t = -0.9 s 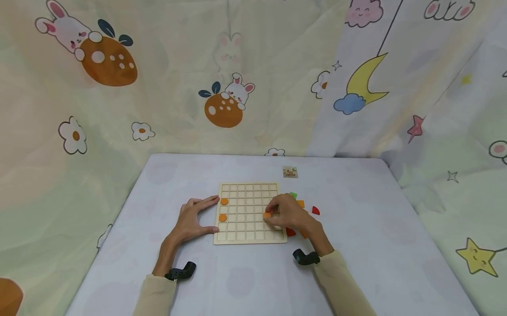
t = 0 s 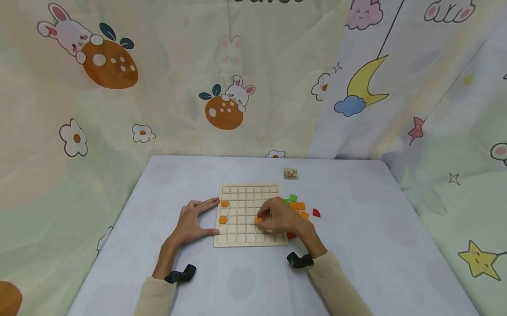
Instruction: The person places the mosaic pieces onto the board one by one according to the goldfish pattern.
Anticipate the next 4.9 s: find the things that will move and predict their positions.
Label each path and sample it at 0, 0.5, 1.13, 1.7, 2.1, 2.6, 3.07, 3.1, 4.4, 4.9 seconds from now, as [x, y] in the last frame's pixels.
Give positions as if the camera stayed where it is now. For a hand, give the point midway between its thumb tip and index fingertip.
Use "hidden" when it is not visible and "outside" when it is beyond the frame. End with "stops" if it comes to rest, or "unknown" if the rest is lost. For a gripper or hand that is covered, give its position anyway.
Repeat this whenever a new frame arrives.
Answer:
orange hexagonal mosaic piece: [258, 221] [252, 221] [246, 224] [241, 226] [238, 227] [236, 228] stops
right hand: [260, 224] [253, 224] [245, 227] [242, 228] [238, 229] [235, 230] [233, 231] [232, 231] [231, 231] [244, 227]

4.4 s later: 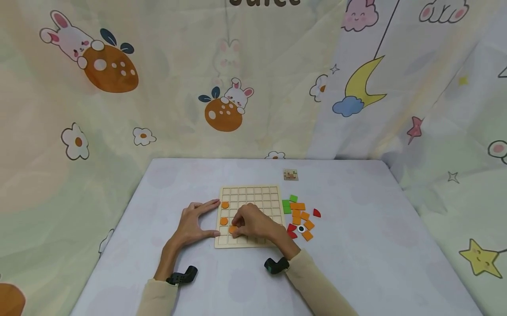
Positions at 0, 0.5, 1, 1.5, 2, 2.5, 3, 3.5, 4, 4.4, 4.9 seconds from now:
red quarter-circle mosaic piece: [317, 213] [317, 213] [317, 213] [317, 213] [317, 213] [317, 213] [316, 213] [316, 213] [311, 212] [299, 215] [288, 218]
right hand: [232, 232] [244, 228] [260, 222] [286, 215] [314, 211] [320, 213] [318, 214] [318, 214] [313, 213] [300, 217] [289, 219]

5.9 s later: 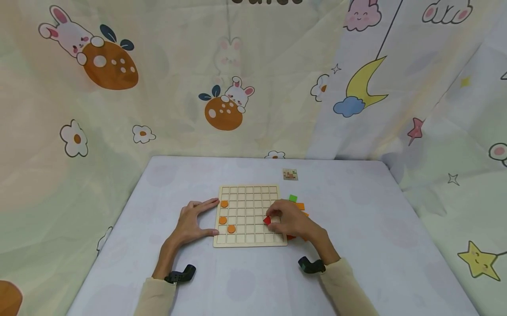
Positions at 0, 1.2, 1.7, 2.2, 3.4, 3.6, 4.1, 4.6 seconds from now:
red quarter-circle mosaic piece: [268, 221] [250, 228] [246, 228] [244, 228] stops
right hand: [270, 225] [252, 231] [247, 233] [245, 232] [241, 232] stops

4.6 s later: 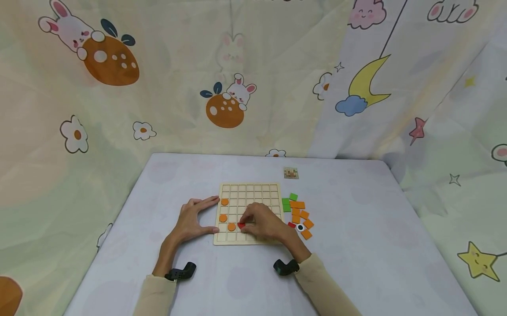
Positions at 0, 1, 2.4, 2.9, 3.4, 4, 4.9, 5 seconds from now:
black and white eye mosaic piece: [301, 227] [301, 227] [301, 227] [300, 227] [300, 226] [300, 222] [287, 220] [286, 220]
right hand: [241, 229] [251, 226] [301, 228] [303, 230] [302, 231] [301, 226] [288, 223] [287, 223]

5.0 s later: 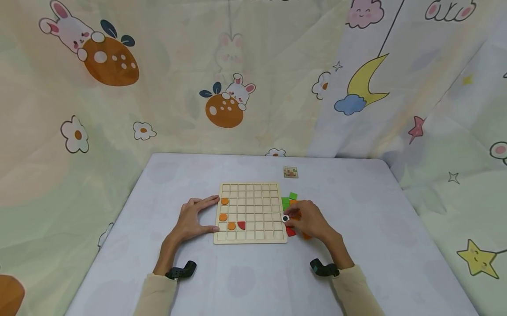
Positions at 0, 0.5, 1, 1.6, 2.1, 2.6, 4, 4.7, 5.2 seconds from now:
black and white eye mosaic piece: [285, 219] [278, 218] [273, 218] [264, 217] [256, 216] [250, 216] [243, 217] stops
right hand: [286, 222] [278, 221] [274, 221] [265, 220] [258, 218] [252, 218] [245, 217] [249, 217] [271, 217]

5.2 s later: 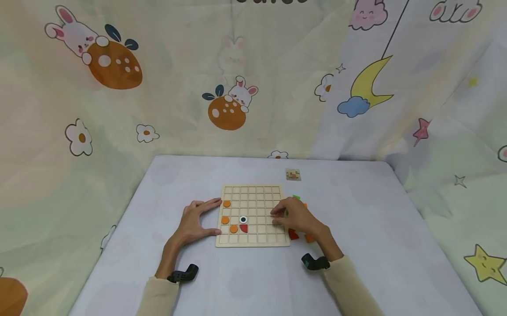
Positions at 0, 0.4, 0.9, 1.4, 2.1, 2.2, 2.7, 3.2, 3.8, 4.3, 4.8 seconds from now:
right hand: [273, 220] [287, 223] [297, 225] [305, 234] [314, 239] [315, 239] [315, 239] [315, 240] [314, 239] [312, 238] [310, 237]

